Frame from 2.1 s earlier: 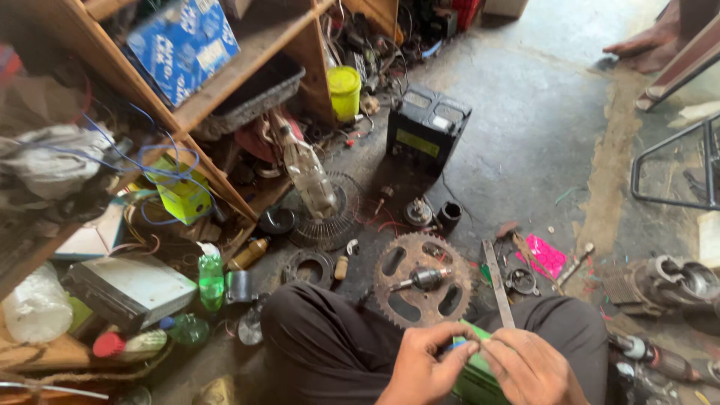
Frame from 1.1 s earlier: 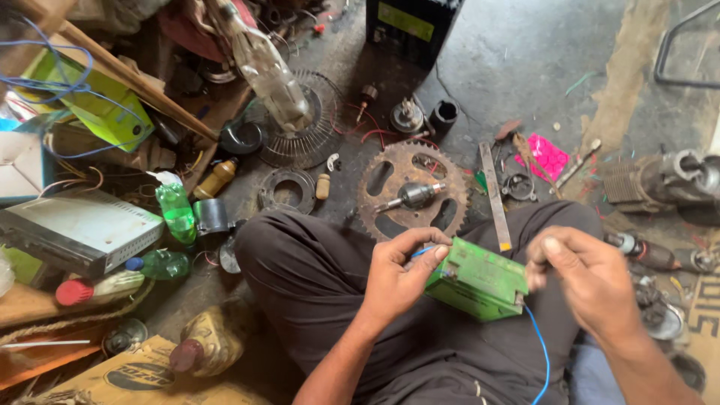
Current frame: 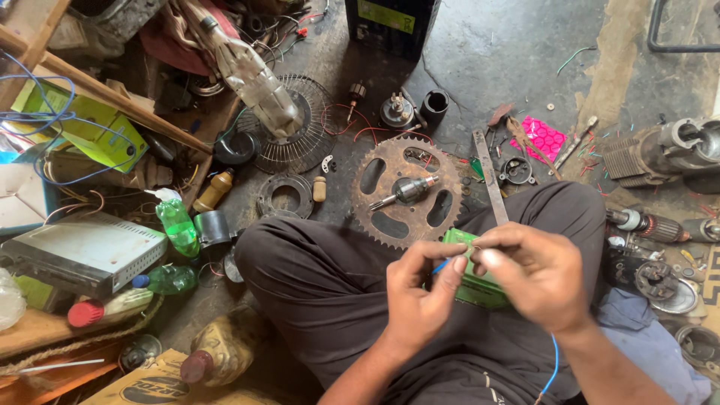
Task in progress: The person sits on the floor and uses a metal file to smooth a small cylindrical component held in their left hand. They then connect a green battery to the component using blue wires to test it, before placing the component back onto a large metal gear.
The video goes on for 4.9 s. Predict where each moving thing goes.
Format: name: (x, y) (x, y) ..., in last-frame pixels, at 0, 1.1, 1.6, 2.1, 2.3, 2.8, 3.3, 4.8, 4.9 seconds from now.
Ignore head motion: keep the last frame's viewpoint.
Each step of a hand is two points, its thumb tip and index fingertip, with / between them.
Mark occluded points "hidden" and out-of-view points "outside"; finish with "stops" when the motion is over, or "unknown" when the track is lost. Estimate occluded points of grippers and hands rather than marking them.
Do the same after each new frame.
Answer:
small cylindrical motor armature: (411, 190) (411, 190) (424, 181) (417, 185) (417, 184) (418, 184) (417, 182) (412, 177) (413, 175)
blue wire: (440, 267) (417, 257) (425, 244) (419, 239) stops
blue wire: (556, 360) (560, 304) (486, 175) (462, 168) (462, 180) (455, 185) (457, 185) (498, 205) (507, 199)
left hand: (462, 260)/(461, 248) (403, 193)/(401, 188) (423, 179)/(431, 162) (426, 181)/(417, 179) (426, 183)/(419, 182) (424, 185)/(417, 183) (423, 180)/(418, 179) (419, 177)/(411, 174) (417, 176)/(411, 173)
right hand: (489, 255)/(483, 244) (550, 364)/(552, 356) (488, 191)/(482, 182) (460, 191)/(468, 174) (453, 191)/(459, 183) (446, 195)/(451, 188) (450, 192)/(455, 186) (507, 175)/(511, 164) (525, 169)/(533, 163)

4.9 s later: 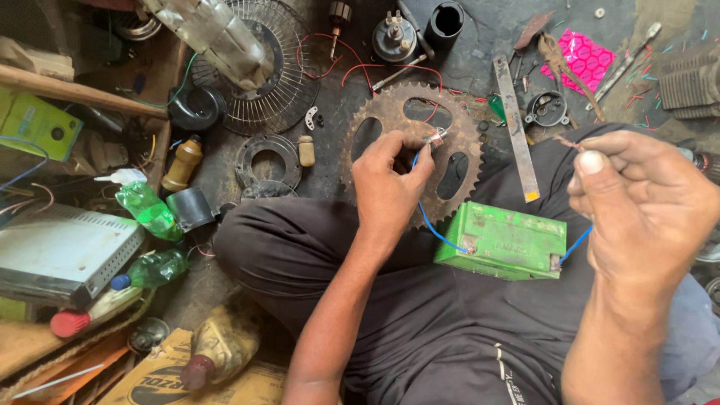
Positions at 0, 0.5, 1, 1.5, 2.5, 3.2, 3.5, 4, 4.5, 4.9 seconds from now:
blue wire: (430, 225) (436, 224) (434, 222) (435, 222) (437, 222) (437, 235) (438, 236) (437, 234) (440, 246) (434, 231)
blue wire: (578, 242) (490, 178) (490, 173) (486, 168) (477, 163) (492, 158) (508, 164) (500, 166) (496, 158) (492, 161)
left hand: (427, 149)/(419, 146) (428, 147)/(419, 146) (427, 147)/(417, 145) (428, 146)/(418, 146) (425, 143)/(416, 144) (431, 160)/(423, 153) (433, 161)/(424, 153) (427, 160)/(416, 149) (436, 170)/(429, 162) (430, 158)/(418, 151)
right hand: (586, 153)/(598, 141) (467, 155)/(468, 145) (465, 152)/(468, 142) (473, 153)/(478, 144) (463, 156)/(468, 154) (487, 161)/(493, 146) (490, 159)/(501, 145) (486, 161)/(492, 151) (487, 159)/(484, 150) (482, 161)/(482, 149)

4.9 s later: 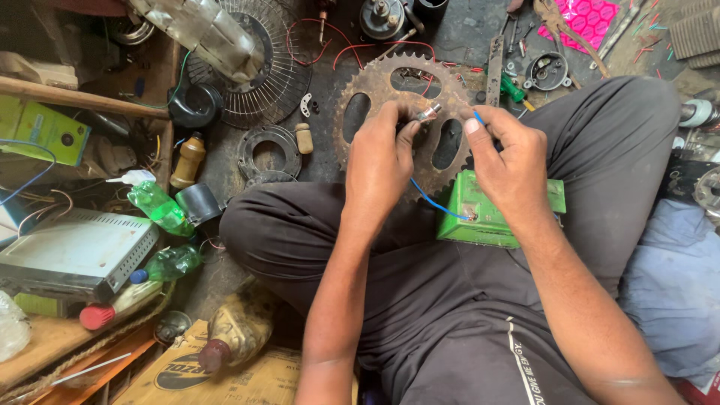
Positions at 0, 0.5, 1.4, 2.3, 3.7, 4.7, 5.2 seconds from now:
blue wire: (480, 120) (488, 134) (490, 144) (492, 139) (487, 141) (489, 156) (491, 159)
right hand: (469, 121)/(469, 110) (472, 123)/(490, 123) (463, 125)/(475, 123) (467, 120)/(476, 120) (476, 131)/(485, 129) (468, 137)/(474, 140) (470, 140)/(477, 145)

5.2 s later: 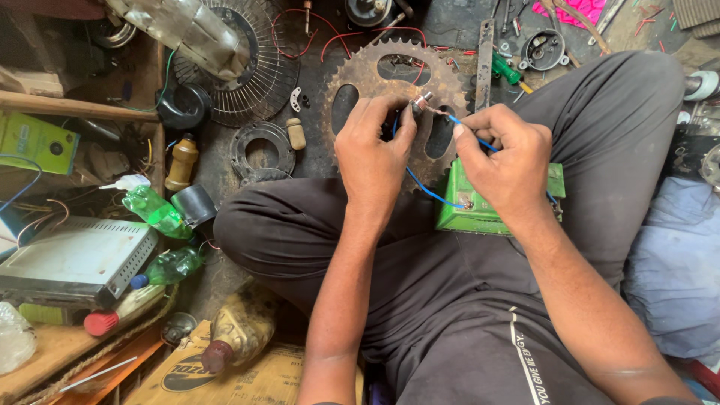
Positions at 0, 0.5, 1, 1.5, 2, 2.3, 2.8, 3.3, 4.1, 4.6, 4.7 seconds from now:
blue wire: (485, 143) (492, 127) (492, 95) (487, 98) (477, 116) (486, 135) (486, 135) (489, 134) (489, 114) (478, 105) (478, 105)
left hand: (409, 108)/(402, 100) (407, 107)/(397, 100) (415, 130)/(389, 104) (411, 122)/(387, 97) (407, 110)/(398, 105) (410, 110)/(402, 105) (410, 109)/(401, 103) (410, 109)/(402, 105) (410, 117)/(402, 113) (414, 124)/(398, 103) (415, 126)/(398, 102)
right hand: (462, 125)/(470, 129) (478, 108)/(486, 119) (491, 102)/(500, 105) (486, 106)/(493, 107) (472, 114)/(480, 116) (467, 116)/(474, 119) (464, 118)/(470, 119) (468, 115)/(477, 121) (482, 105)/(488, 110) stops

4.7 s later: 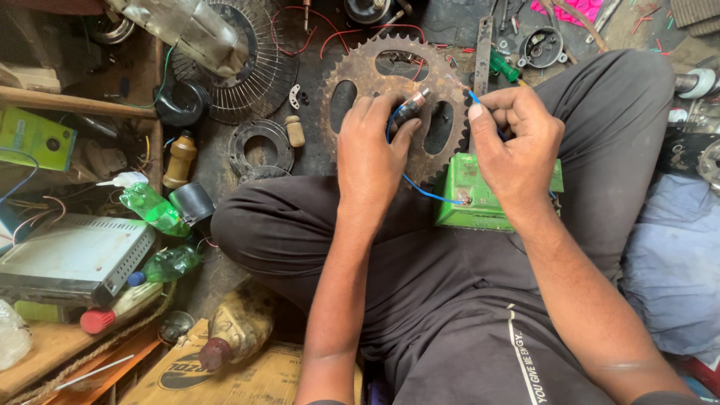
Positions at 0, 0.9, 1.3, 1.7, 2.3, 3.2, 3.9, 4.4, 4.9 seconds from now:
blue wire: (477, 101) (482, 132) (483, 137) (483, 137) (480, 106) (481, 120) (485, 137) (483, 139) (492, 133)
left hand: (415, 122)/(398, 98) (409, 114)/(402, 108) (409, 113)/(401, 107) (409, 114)/(401, 108) (413, 128)/(385, 100) (411, 115)/(405, 109) (412, 115)/(405, 109) (411, 113)/(403, 108) (408, 109)/(402, 102)
right hand: (477, 105)/(484, 108) (466, 116)/(474, 122) (463, 119)/(472, 125) (463, 118)/(472, 125) (477, 105)/(485, 112) (473, 109)/(480, 118) (466, 116)/(473, 124) (461, 121)/(471, 128) (473, 109)/(482, 121)

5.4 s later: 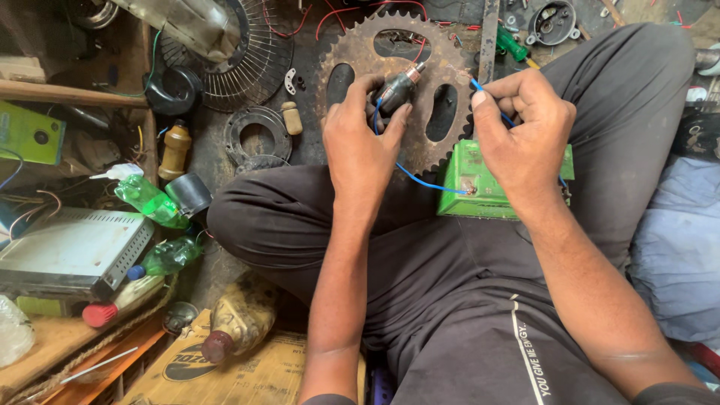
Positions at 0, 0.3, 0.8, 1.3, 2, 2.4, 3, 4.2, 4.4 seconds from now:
blue wire: (496, 110) (497, 110) (494, 113) (491, 120) (489, 122) (492, 118) (491, 106) (488, 124) (488, 124)
left hand: (407, 107)/(379, 80) (410, 109)/(383, 79) (407, 99)/(397, 92) (407, 97)/(402, 90) (406, 96)/(401, 89) (406, 95)/(398, 87) (410, 107)/(391, 79) (395, 96)/(386, 66) (397, 94)/(388, 94)
right hand: (482, 91)/(490, 100) (482, 91)/(490, 100) (479, 94)/(487, 103) (466, 100)/(476, 108) (464, 100)/(476, 107) (469, 94)/(480, 104) (478, 89)/(489, 99) (470, 106)/(476, 110) (469, 107)/(476, 112)

